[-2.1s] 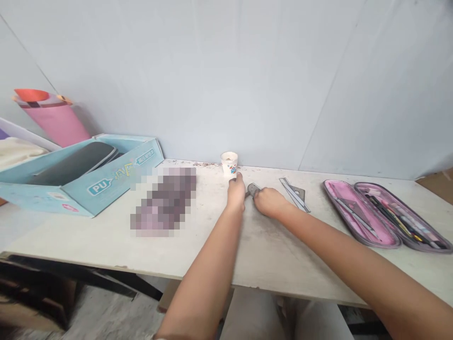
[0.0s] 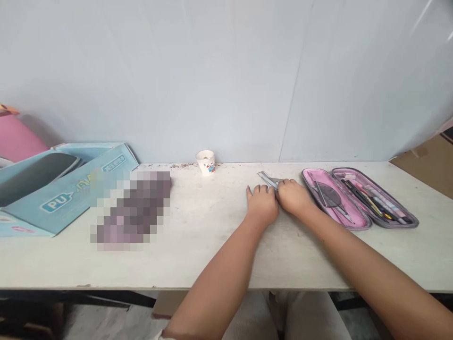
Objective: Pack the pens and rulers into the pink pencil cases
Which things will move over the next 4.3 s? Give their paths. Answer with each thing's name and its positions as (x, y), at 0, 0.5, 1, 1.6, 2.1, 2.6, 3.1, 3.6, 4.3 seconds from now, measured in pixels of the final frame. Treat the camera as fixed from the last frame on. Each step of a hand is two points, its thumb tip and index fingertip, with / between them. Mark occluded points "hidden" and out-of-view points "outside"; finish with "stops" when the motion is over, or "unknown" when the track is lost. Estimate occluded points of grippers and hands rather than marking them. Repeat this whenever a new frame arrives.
pink embossed pencil case: (357, 198) (357, 198) (357, 198) (357, 198) (357, 198) (357, 198) (357, 198) (344, 191) (302, 199)
clear straight ruler: (270, 182) (268, 182) (274, 184) (325, 187) (326, 190) (327, 193) (327, 193) (327, 193) hidden
small grey set square: (276, 181) (276, 181) (276, 181) (276, 181) (284, 181) (268, 186) (299, 180) (336, 195) hidden
left hand: (274, 200)/(275, 196) (279, 202)/(275, 194) (277, 191)/(270, 182) (336, 209)/(330, 197) (278, 173)/(277, 170) (260, 171)/(260, 173) (288, 183)/(285, 176) (317, 205)/(325, 196) (327, 214)/(326, 182)
right hand: (282, 190)/(280, 189) (287, 190)/(276, 178) (288, 196)/(282, 178) (338, 200)/(328, 200) (301, 187)/(297, 183) (276, 193)/(275, 190) (305, 186)/(302, 182) (381, 190)/(381, 187) (341, 176)/(321, 183)

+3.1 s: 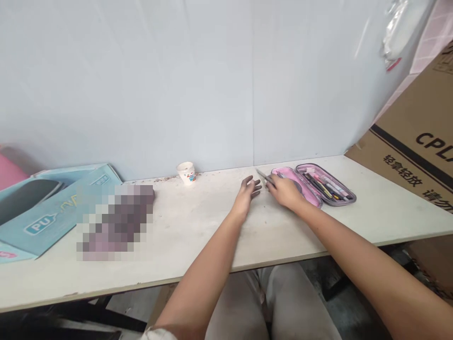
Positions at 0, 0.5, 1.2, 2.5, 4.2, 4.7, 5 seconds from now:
pink embossed pencil case: (315, 185) (305, 183) (268, 193) (241, 195) (270, 190) (382, 181) (394, 178)
small grey set square: (265, 178) (295, 187) hidden hidden hidden hidden hidden
left hand: (253, 181)/(254, 177) (281, 197)/(287, 189) (280, 201)/(279, 176) (255, 187)/(248, 181) (238, 152)/(243, 156) (423, 144)/(389, 147) unknown
right hand: (270, 183)/(270, 180) (328, 179)/(331, 176) (290, 170)/(280, 178) (285, 199)/(287, 200) (305, 192)/(298, 187) (389, 171)/(383, 162) (389, 167)/(402, 160)

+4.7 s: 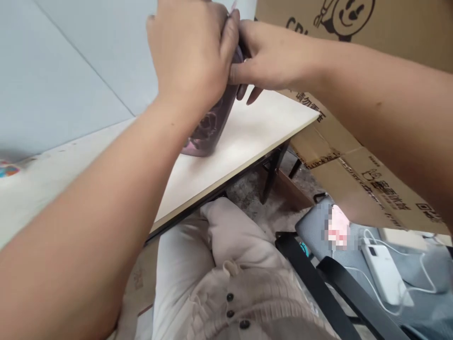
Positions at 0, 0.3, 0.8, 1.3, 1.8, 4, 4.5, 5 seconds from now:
pink embossed pencil case: (216, 99) (220, 90) (233, 92) (86, 163) outside outside stops
pink embossed pencil case: outside outside outside outside outside (50, 131) (136, 147) (161, 150)
right hand: (225, 82)/(222, 71) (227, 77)/(241, 64) (248, 90)/(250, 93) (107, 139)/(125, 148) outside (135, 175)/(137, 178) (140, 138)/(148, 140) (195, 139)/(192, 134)

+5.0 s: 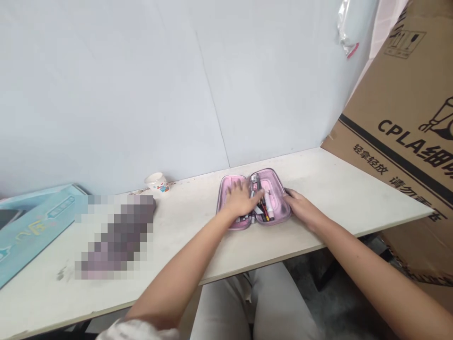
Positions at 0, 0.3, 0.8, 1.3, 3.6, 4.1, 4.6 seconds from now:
pink embossed pencil case: (253, 198) (260, 186) (221, 194) (213, 190) (325, 176) (279, 230) (261, 186)
bunch of pens and rulers: (262, 203) (264, 194) (201, 201) (175, 217) hidden hidden (178, 214)
left hand: (261, 192)/(248, 178) (274, 176)/(266, 162) (213, 180)/(218, 173) (198, 198)/(200, 191) (310, 162)/(319, 157) (270, 180)/(291, 194) (246, 184)/(246, 178)
right hand: (281, 196)/(276, 189) (283, 191)/(279, 168) (211, 187)/(211, 172) (218, 187)/(212, 175) (426, 147)/(386, 160) (308, 182)/(315, 183) (258, 180)/(269, 166)

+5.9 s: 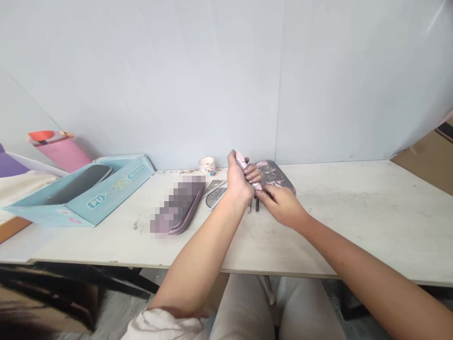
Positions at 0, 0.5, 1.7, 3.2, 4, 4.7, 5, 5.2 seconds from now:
thick pink pen: (246, 171) (237, 174) (229, 190) stops
slim pale pink pen: (244, 189) (244, 189) (277, 188) (277, 189) (285, 182) (275, 189) (269, 194) (270, 193)
black pen: (238, 193) (240, 203) (236, 184) stops
left hand: (234, 149)/(246, 161) (239, 175)/(243, 172) (263, 191)/(266, 188) (263, 195)/(264, 196) (255, 190)/(255, 192) (259, 194)/(260, 202) (260, 197)/(262, 198) (258, 196)/(260, 196)
right hand: (258, 192)/(265, 203) (242, 205)/(250, 210) (285, 185)/(284, 192) (287, 189)/(285, 190) (294, 185)/(293, 183) (286, 191)/(284, 188) (284, 191)/(286, 201) (281, 194)/(281, 193)

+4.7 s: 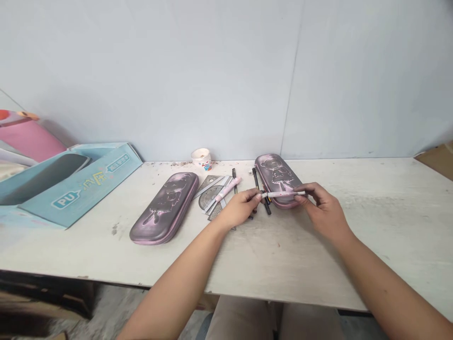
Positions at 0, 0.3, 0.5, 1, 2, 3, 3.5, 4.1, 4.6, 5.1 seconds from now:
pink embossed pencil case: (165, 208) (165, 208) (165, 208) (165, 208) (166, 212) (313, 181) (321, 160) (403, 196) (390, 206) outside
slim pale pink pen: (283, 194) (276, 199) (277, 198) (258, 214) (228, 210) hidden hidden hidden hidden hidden
left hand: (262, 198)/(263, 207) (264, 202)/(265, 203) (261, 200)/(263, 200) (264, 180)/(262, 186) (174, 187)/(177, 193) (315, 147)/(288, 154) (280, 146)/(295, 147) (417, 177)/(357, 171) (411, 207)/(374, 172) outside/(450, 120)
right hand: (297, 197)/(294, 192) (295, 198)/(296, 209) (292, 201)/(290, 199) (258, 221)/(264, 218) (245, 201)/(245, 192) (425, 169)/(396, 171) (341, 227)/(323, 218) (444, 209)/(419, 186) (446, 233)/(434, 207) outside

